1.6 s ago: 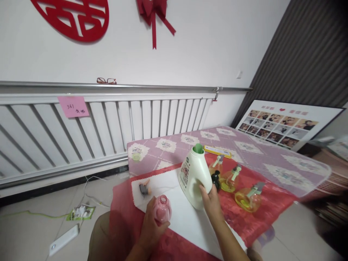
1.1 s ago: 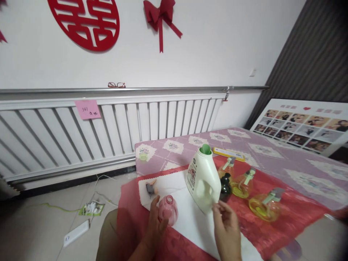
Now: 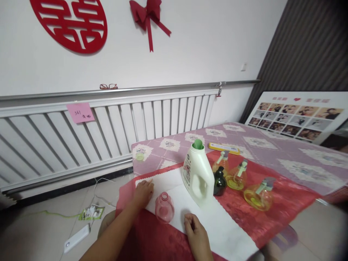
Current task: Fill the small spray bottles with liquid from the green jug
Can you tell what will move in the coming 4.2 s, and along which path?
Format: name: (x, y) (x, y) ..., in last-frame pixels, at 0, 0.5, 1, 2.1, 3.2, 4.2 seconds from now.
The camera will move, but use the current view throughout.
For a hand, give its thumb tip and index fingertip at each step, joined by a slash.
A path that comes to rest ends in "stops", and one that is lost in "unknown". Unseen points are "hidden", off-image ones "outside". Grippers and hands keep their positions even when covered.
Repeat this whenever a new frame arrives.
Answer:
grey and pink spray head: (149, 184) (131, 169) (129, 164) (167, 182) (168, 186) (169, 191)
left hand: (151, 190)/(153, 190) (132, 181)/(138, 174) (132, 180)/(143, 178) (170, 201)/(175, 205) (163, 207)/(159, 192) (165, 209)/(162, 192)
right hand: (185, 218)/(184, 221) (185, 218)/(183, 220) (185, 218)/(184, 221) (186, 219)/(184, 222) (165, 193)/(165, 185) (164, 199)/(161, 189)

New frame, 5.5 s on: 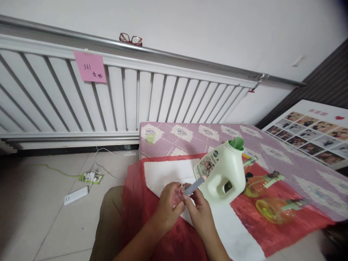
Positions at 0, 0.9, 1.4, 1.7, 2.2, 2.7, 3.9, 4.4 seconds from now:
pink translucent bottle: (179, 197) (177, 199) (178, 205) (182, 204) (183, 206) stops
grey and pink spray head: (194, 186) (191, 187) (186, 187) (186, 188) (186, 190) (185, 192) (184, 193) (184, 188)
left hand: (180, 201)/(180, 185) (180, 202)/(181, 185) (184, 202)/(182, 186) (184, 201)/(180, 185) (195, 197)/(187, 190) (193, 197)/(192, 189) (188, 203)/(183, 190) (189, 206)/(184, 188)
right hand: (184, 193)/(183, 185) (185, 195)/(181, 189) (183, 195)/(181, 189) (182, 195)/(184, 189) (182, 193)/(185, 185) (186, 199)/(187, 189) (186, 201)/(185, 192) (179, 198)/(183, 186)

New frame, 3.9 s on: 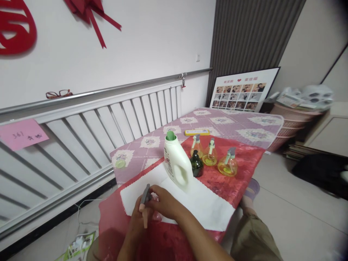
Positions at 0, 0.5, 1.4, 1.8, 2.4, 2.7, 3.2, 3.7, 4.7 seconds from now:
pink translucent bottle: (154, 213) (153, 213) (151, 211) (151, 211) (149, 209) (146, 210) (145, 208) (147, 204) (150, 203)
grey and pink spray head: (145, 198) (145, 194) (145, 195) (145, 193) stops
left hand: (154, 205)/(151, 195) (156, 207)/(150, 193) (156, 204)/(153, 195) (155, 209)/(153, 191) (156, 207)/(152, 194) (154, 206)/(148, 191) (151, 199)/(147, 192) (152, 199)/(151, 192) (152, 196)/(149, 190)
right hand: (149, 204)/(146, 196) (144, 206)/(144, 192) (146, 201)/(137, 193) (143, 198)/(136, 194) (144, 199)/(141, 198) (145, 199)/(146, 197) (141, 198)/(142, 194) (143, 198)/(141, 186) (145, 197)/(145, 195)

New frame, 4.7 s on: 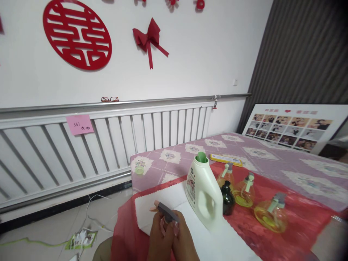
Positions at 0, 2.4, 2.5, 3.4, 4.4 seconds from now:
pink translucent bottle: (169, 228) (183, 251) (187, 249) (226, 258) (255, 229)
grey and pink spray head: (166, 212) (178, 216) (180, 214) (228, 232) (255, 210)
left hand: (173, 220)/(169, 211) outside/(180, 228) outside/(182, 228) unknown
right hand: (167, 218)/(165, 215) outside/(183, 219) (193, 260)/(191, 219) (220, 258)/(233, 234) (244, 227)/(261, 216)

